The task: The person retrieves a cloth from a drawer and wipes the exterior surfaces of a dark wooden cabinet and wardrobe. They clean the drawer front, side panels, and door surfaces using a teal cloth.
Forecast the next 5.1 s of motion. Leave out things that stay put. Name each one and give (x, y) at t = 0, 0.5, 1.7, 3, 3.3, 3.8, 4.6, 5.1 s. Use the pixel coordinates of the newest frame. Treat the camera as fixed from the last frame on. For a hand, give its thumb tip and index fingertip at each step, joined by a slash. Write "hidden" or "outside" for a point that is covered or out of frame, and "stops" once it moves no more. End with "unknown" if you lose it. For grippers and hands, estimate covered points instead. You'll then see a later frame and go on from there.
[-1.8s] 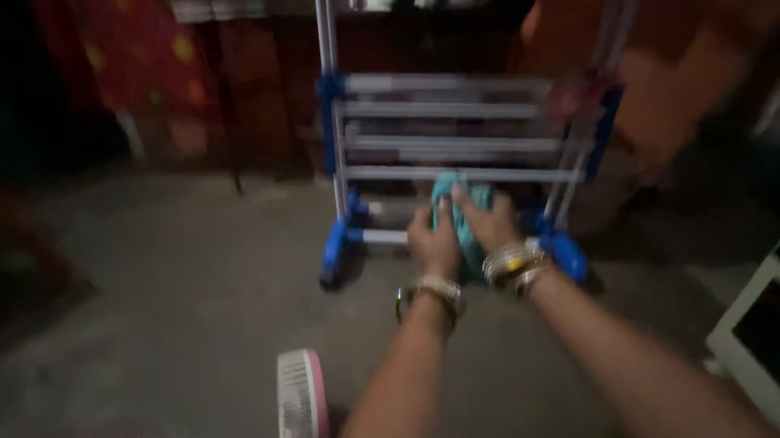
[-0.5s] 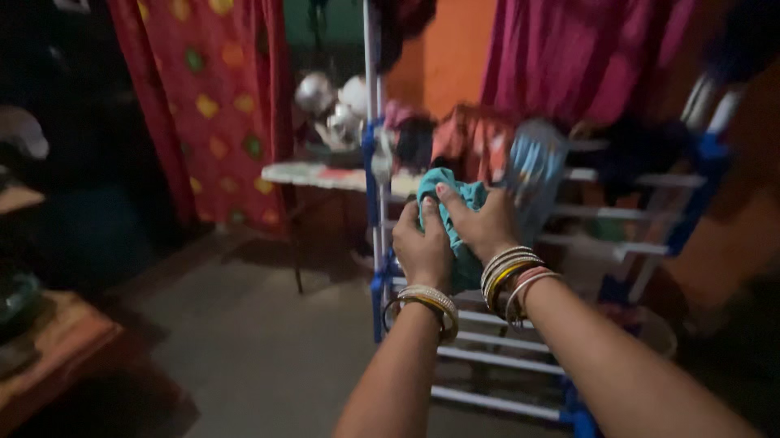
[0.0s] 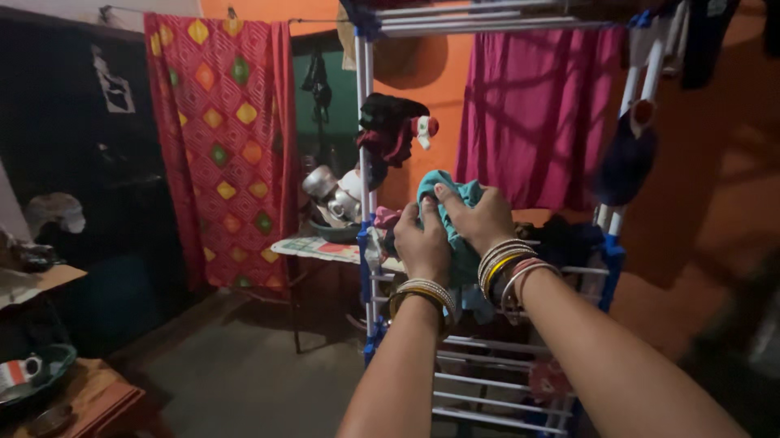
teal cloth: (451, 223) (449, 231) outside hidden hidden hidden hidden hidden
left hand: (428, 197)/(431, 205) (423, 210)/(428, 218) (713, 224)/(709, 232) unknown
right hand: (438, 186)/(451, 203) (436, 200)/(455, 219) (769, 213)/outside unknown

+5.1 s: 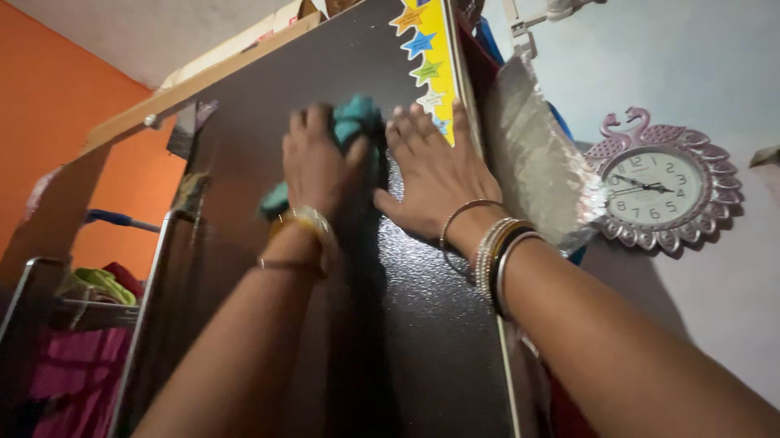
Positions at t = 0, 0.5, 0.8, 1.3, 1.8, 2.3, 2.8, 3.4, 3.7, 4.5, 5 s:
teal cloth: (346, 144) (323, 160) (291, 196) (271, 218) (276, 211) (266, 238) (274, 307) (235, 323) (261, 333) (218, 420) outside
left hand: (355, 141)/(322, 113) (333, 159)/(304, 134) (306, 187)/(264, 177) (287, 209)/(246, 196) (290, 206)/(249, 184) (277, 233)/(235, 212) (280, 316)/(246, 281) (248, 326)/(213, 307) (272, 339)/(238, 325) (234, 431)/(195, 405) outside
right hand: (381, 192)/(397, 120) (375, 172)/(401, 106) (383, 173)/(409, 108) (398, 174)/(423, 112) (399, 179)/(424, 116) (403, 183)/(429, 119) (327, 282)/(331, 218) (301, 365)/(300, 300) (303, 357)/(297, 294) (308, 372)/(305, 320) (311, 369)/(307, 318)

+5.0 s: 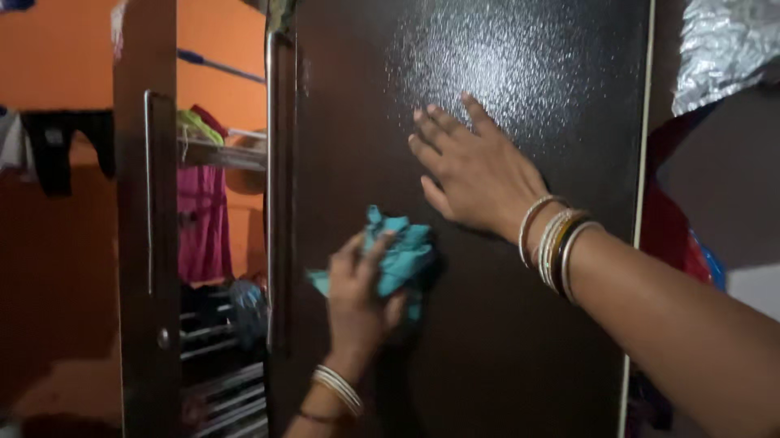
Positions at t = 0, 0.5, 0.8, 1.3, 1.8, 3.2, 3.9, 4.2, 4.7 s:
teal cloth: (396, 253) (349, 287) (441, 162) (468, 43) (536, 115) (444, 306) (480, 383) outside (432, 424)
left hand: (391, 284)/(365, 241) (365, 285)/(328, 265) (448, 177)/(429, 128) (492, 47)/(455, 15) (546, 128)/(511, 91) (459, 296)/(407, 279) (492, 401)/(438, 378) (395, 429)/(348, 437) (439, 407)/(388, 401)
right hand: (424, 178)/(415, 130) (442, 164)/(434, 122) (526, 103)/(524, 46) (578, 46)/outside (596, 40)/outside (573, 226)/(586, 148) (515, 312)/(495, 249) (508, 310)/(491, 252) (502, 303)/(494, 252)

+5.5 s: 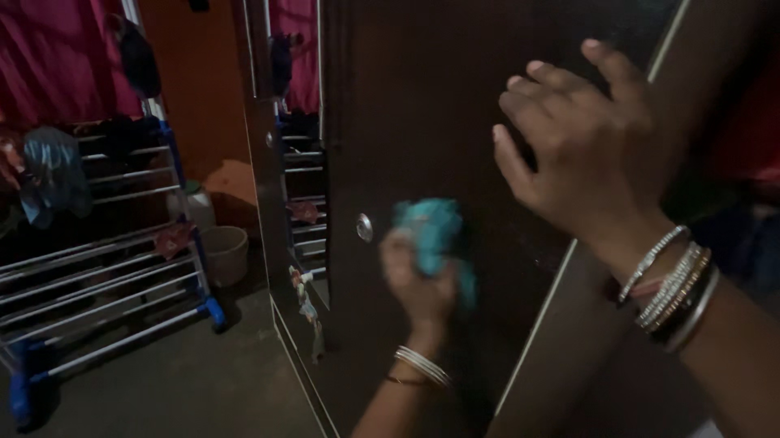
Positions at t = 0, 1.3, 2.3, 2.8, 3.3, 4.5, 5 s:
teal cloth: (434, 238) (389, 179) (369, 189) (366, 173) (356, 173) (414, 168) (402, 210)
left hand: (439, 230)/(419, 213) (400, 159)/(359, 153) (376, 181)/(341, 171) (378, 168)/(345, 151) (363, 166)/(330, 161) (426, 183)/(391, 149) (419, 215)/(382, 194)
right hand: (499, 123)/(511, 98) (451, 170)/(438, 105) (435, 170)/(427, 109) (430, 169)/(423, 108) (432, 167)/(426, 106) (441, 165)/(436, 105) (447, 165)/(440, 103)

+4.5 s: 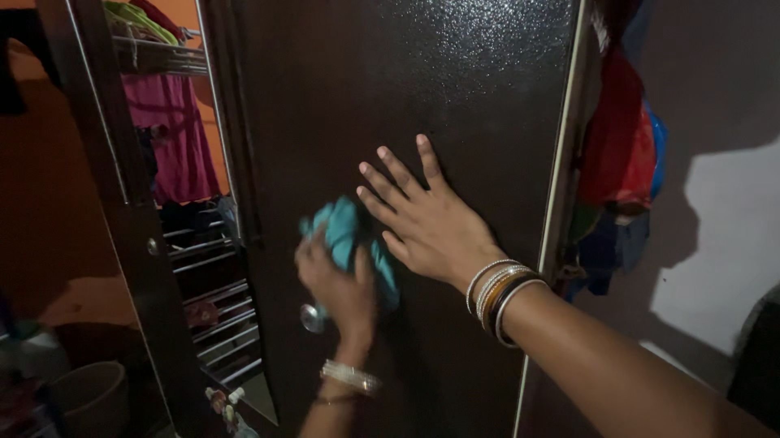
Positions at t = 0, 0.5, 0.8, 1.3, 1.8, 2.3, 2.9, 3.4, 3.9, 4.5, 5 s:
teal cloth: (345, 243) (344, 286) (314, 270) (333, 273) (366, 282) (385, 291) (370, 321) (391, 368) (390, 394) (421, 427) (368, 392)
left hand: (360, 255)/(319, 231) (361, 286)/(318, 276) (321, 265)/(279, 267) (343, 275)/(303, 264) (388, 298)/(346, 278) (400, 301)/(357, 289) (379, 325)/(342, 323) (419, 364)/(375, 370) (412, 400)/(373, 406) (437, 426)/(394, 423) (393, 382)/(354, 392)
right hand: (380, 238)/(360, 188) (386, 237)/(365, 186) (392, 242)/(372, 187) (396, 245)/(374, 194) (428, 289)/(389, 253) (429, 283)/(396, 247) (423, 283)/(389, 252) (417, 362)/(389, 324) (441, 407)/(418, 363) (441, 390)/(427, 364) (412, 390)/(391, 346)

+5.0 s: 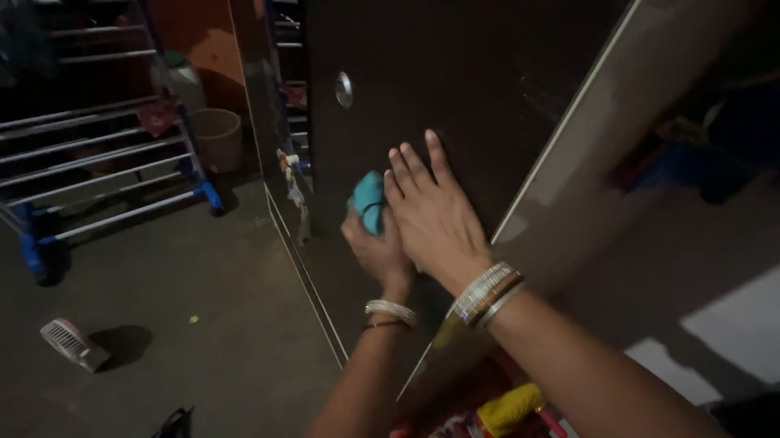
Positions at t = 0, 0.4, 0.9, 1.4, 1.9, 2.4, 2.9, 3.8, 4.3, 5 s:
teal cloth: (368, 203) (368, 193) (360, 186) (359, 207) (352, 183) (349, 179) (344, 176) (347, 126) (348, 121) (344, 126)
left hand: (392, 204)/(357, 199) (386, 195)/(352, 191) (369, 190)/(339, 188) (358, 201)/(334, 200) (357, 184)/(331, 176) (352, 175)/(324, 165) (350, 178)/(320, 162) (352, 148)/(324, 113) (362, 147)/(322, 114) (343, 146)/(317, 128)

